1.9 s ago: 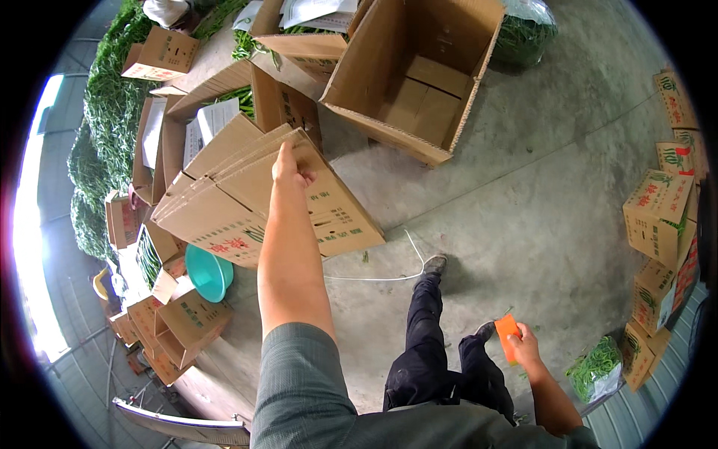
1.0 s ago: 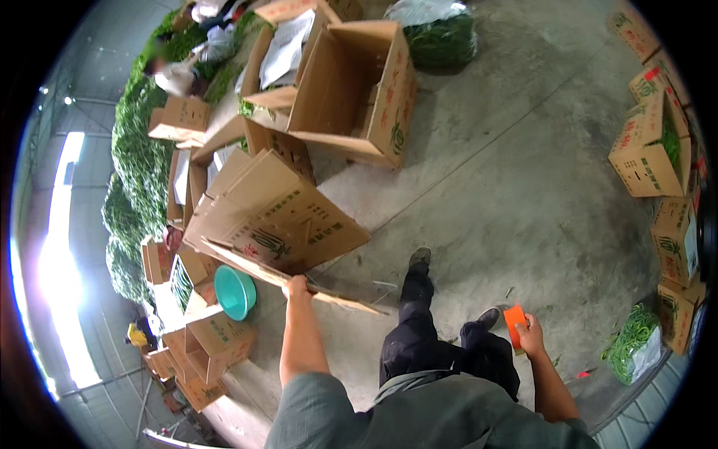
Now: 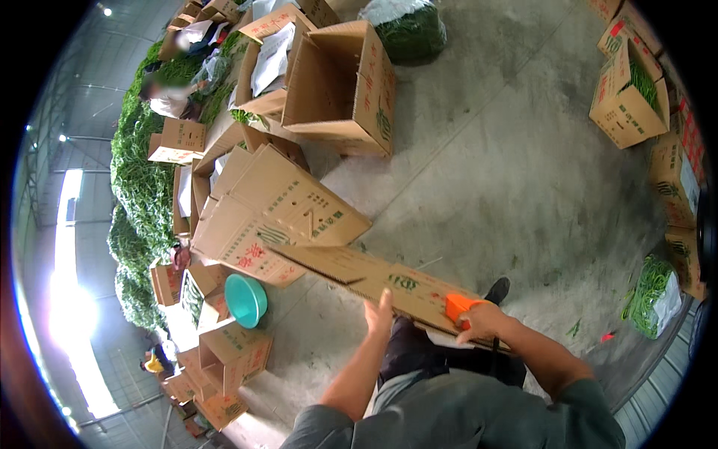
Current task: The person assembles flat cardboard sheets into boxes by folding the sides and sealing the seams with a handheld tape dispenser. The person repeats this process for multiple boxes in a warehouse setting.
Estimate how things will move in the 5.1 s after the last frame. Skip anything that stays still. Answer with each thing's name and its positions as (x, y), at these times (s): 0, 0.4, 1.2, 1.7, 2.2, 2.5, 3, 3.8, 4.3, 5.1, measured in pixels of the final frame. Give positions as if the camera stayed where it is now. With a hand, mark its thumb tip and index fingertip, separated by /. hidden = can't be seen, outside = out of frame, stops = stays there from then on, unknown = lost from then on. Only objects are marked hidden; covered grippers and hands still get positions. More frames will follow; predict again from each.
orange tape dispenser: (462, 308) (460, 322) (540, 288) (531, 293) (530, 289) (527, 290) (490, 295) (478, 286) (446, 293) (422, 234)
printed cardboard box: (387, 290) (370, 302) (453, 285) (447, 291) (446, 288) (447, 290) (434, 278) (439, 275) (450, 271) (435, 263)
left hand: (389, 290)/(378, 288) (392, 319)/(374, 310) (393, 358)/(390, 345) (421, 225)/(407, 198) (442, 271)/(430, 248) (445, 381)/(444, 364) (422, 318)/(412, 314) (454, 328)/(446, 329) (420, 281)/(429, 288) (423, 194)/(415, 191)
right hand: (460, 345)/(462, 325) (458, 353)/(459, 338) (517, 301)/(526, 304) (507, 307)/(514, 308) (504, 308)/(513, 295) (501, 308)/(509, 293) (456, 320)/(471, 295) (468, 306)/(466, 294) (440, 314)/(443, 305) (428, 251)/(432, 243)

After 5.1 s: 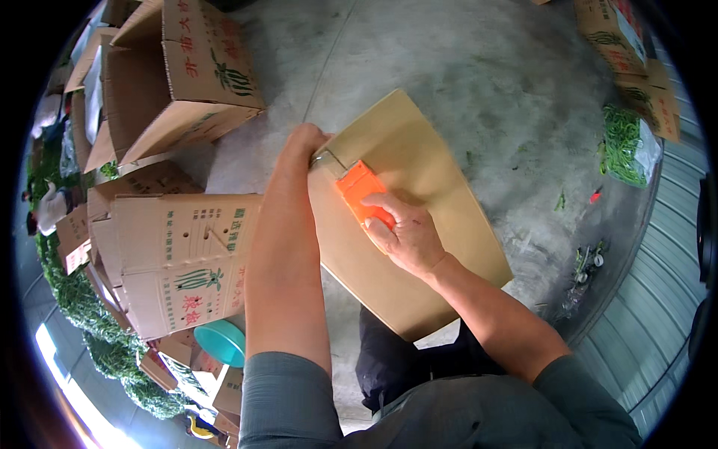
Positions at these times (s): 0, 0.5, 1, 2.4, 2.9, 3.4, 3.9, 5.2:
orange tape dispenser: (365, 194) (384, 190) (482, 338) (403, 258) (430, 247) (455, 172) (472, 104) (421, 273)
printed cardboard box: (398, 219) (404, 226) (406, 221) (410, 228) (410, 226) (402, 219) (394, 203) (411, 240)
left hand: (344, 129)/(332, 131) (389, 117)/(360, 135) (367, 104)/(338, 108) (360, 243)/(362, 243) (342, 249)/(350, 251) (340, 254)/(350, 260) (286, 232)/(305, 220) (383, 258)/(392, 253)
right hand: (384, 216)/(385, 201) (390, 213)/(389, 192) (478, 348)/(479, 337) (414, 265)/(402, 239) (448, 250)/(437, 226) (471, 179)/(473, 171) (466, 113)/(472, 96) (446, 282)/(426, 249)

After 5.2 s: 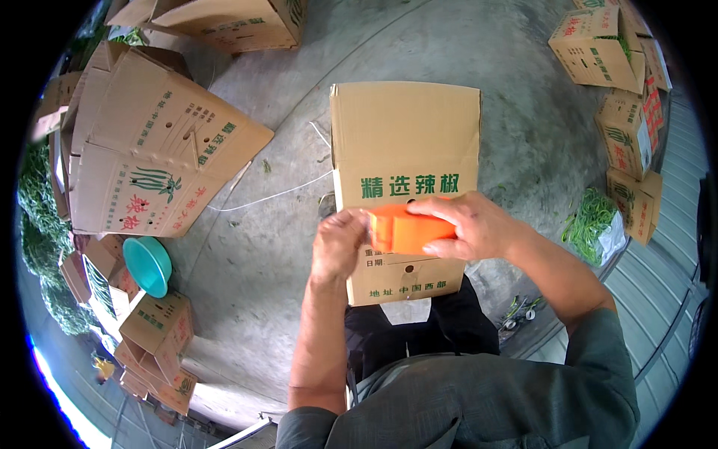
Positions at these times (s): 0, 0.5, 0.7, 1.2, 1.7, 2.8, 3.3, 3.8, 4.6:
orange tape dispenser: (406, 229) (384, 181) (446, 177) (501, 196) (536, 210) (509, 206) (503, 223) (443, 176) (413, 163)
printed cardboard box: (406, 193) (408, 186) (406, 189) (399, 187) (453, 177) (432, 166) (437, 175) (431, 173) (420, 179)
left hand: (360, 209)/(370, 208) (341, 162)/(331, 163) (341, 161)/(330, 165) (334, 154)/(329, 161) (375, 177)/(362, 181) (379, 211)/(359, 211) (443, 195)/(428, 189) (307, 144)/(312, 150) (345, 139)/(347, 145)
right hand: (429, 244)/(417, 206) (396, 190)/(394, 166) (459, 188)/(458, 167) (465, 178)/(467, 168) (536, 212)/(546, 207) (506, 210)/(514, 199) (512, 245)/(518, 215) (459, 199)/(452, 167) (426, 171)/(423, 149)

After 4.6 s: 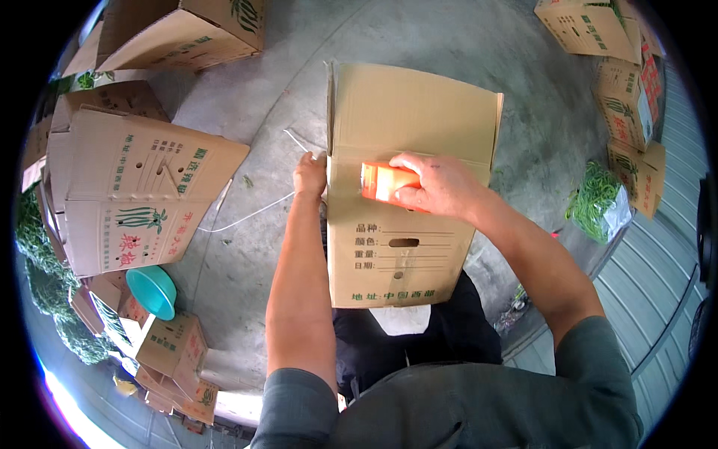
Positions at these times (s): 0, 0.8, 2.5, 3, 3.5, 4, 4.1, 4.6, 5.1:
orange tape dispenser: (388, 184) hidden (392, 229) (355, 182) (288, 189) (354, 295) (368, 295) (370, 350) (402, 345)
printed cardboard box: (406, 185) (382, 187) outside stops
printed cardboard box: (148, 189) (148, 189) (148, 189) (147, 196) (161, 225) (215, 258) (217, 257) (248, 259) (302, 241)
left hand: (319, 152)/(324, 157) (326, 144)/(320, 158) (114, 210)/(126, 218) (86, 157)/(94, 162) (102, 219)/(114, 223) (174, 316)/(175, 309) (181, 324)/(179, 315) (262, 348)/(256, 337) (321, 333)/(313, 323)
right hand: (403, 193)/(400, 165) (465, 177)/(466, 173) (381, 231)/(388, 209) (345, 175)/(354, 151) (280, 184)/(278, 170) (345, 292)/(345, 263) (360, 296)/(366, 261) (374, 366)/(370, 356) (388, 373)/(397, 349)

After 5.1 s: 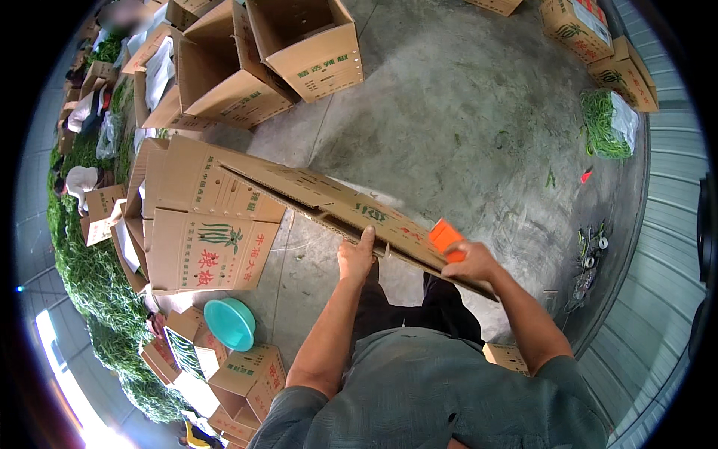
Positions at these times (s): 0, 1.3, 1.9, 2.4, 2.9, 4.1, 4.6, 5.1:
orange tape dispenser: (448, 241) (489, 187) (492, 193) (483, 193) (437, 202) (391, 200) (377, 161) (393, 201)
printed cardboard box: (359, 224) (392, 202) (395, 205) (381, 198) (383, 201) (395, 186) (392, 190) (391, 194)
left hand: (371, 231)/(366, 236) (334, 138)/(311, 114) (396, 213)/(378, 194) (404, 239)/(392, 237) (371, 244)/(363, 258) (383, 178)/(383, 185) (363, 128)/(348, 131) (385, 118)/(364, 125)
right hand: (445, 273)/(448, 254) (468, 209)/(474, 196) (471, 216)/(475, 201) (460, 218)/(465, 198) (416, 228)/(419, 205) (391, 223)/(390, 211) (376, 171)/(377, 165) (393, 217)/(395, 207)

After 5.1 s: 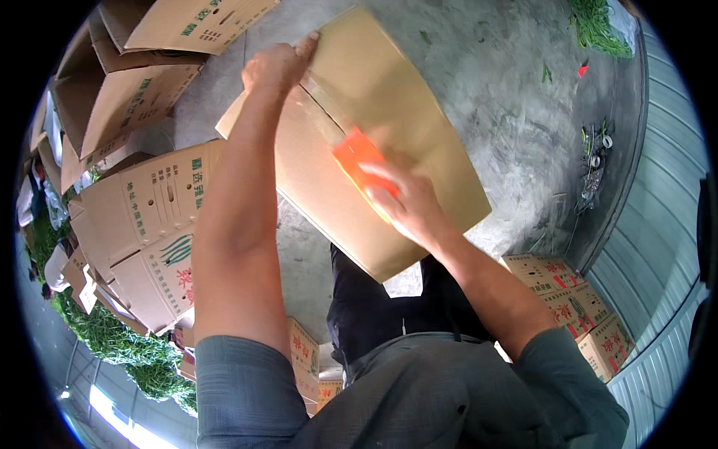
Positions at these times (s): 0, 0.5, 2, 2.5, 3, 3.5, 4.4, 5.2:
orange tape dispenser: (365, 166) hidden (367, 159) (410, 146) (447, 137) (479, 129) (330, 130) hidden
printed cardboard box: (359, 152) (359, 151) (354, 147) (352, 136) (341, 96) (362, 137) (362, 130) (370, 121)
left hand: (316, 38)/(287, 59) (330, 66)/(301, 37) (289, 172)/(300, 176) (264, 166)/(279, 171) (227, 217)/(249, 187) (348, 207)/(325, 207) (282, 139)/(291, 144) (283, 125)/(292, 130)
right hand: (373, 193)/(371, 174) (417, 232)/(421, 224) (396, 162)/(380, 136) (420, 91)/(424, 82) (460, 75)/(463, 63) (481, 148)/(488, 122) (346, 130)/(340, 110) (437, 85)/(435, 78)

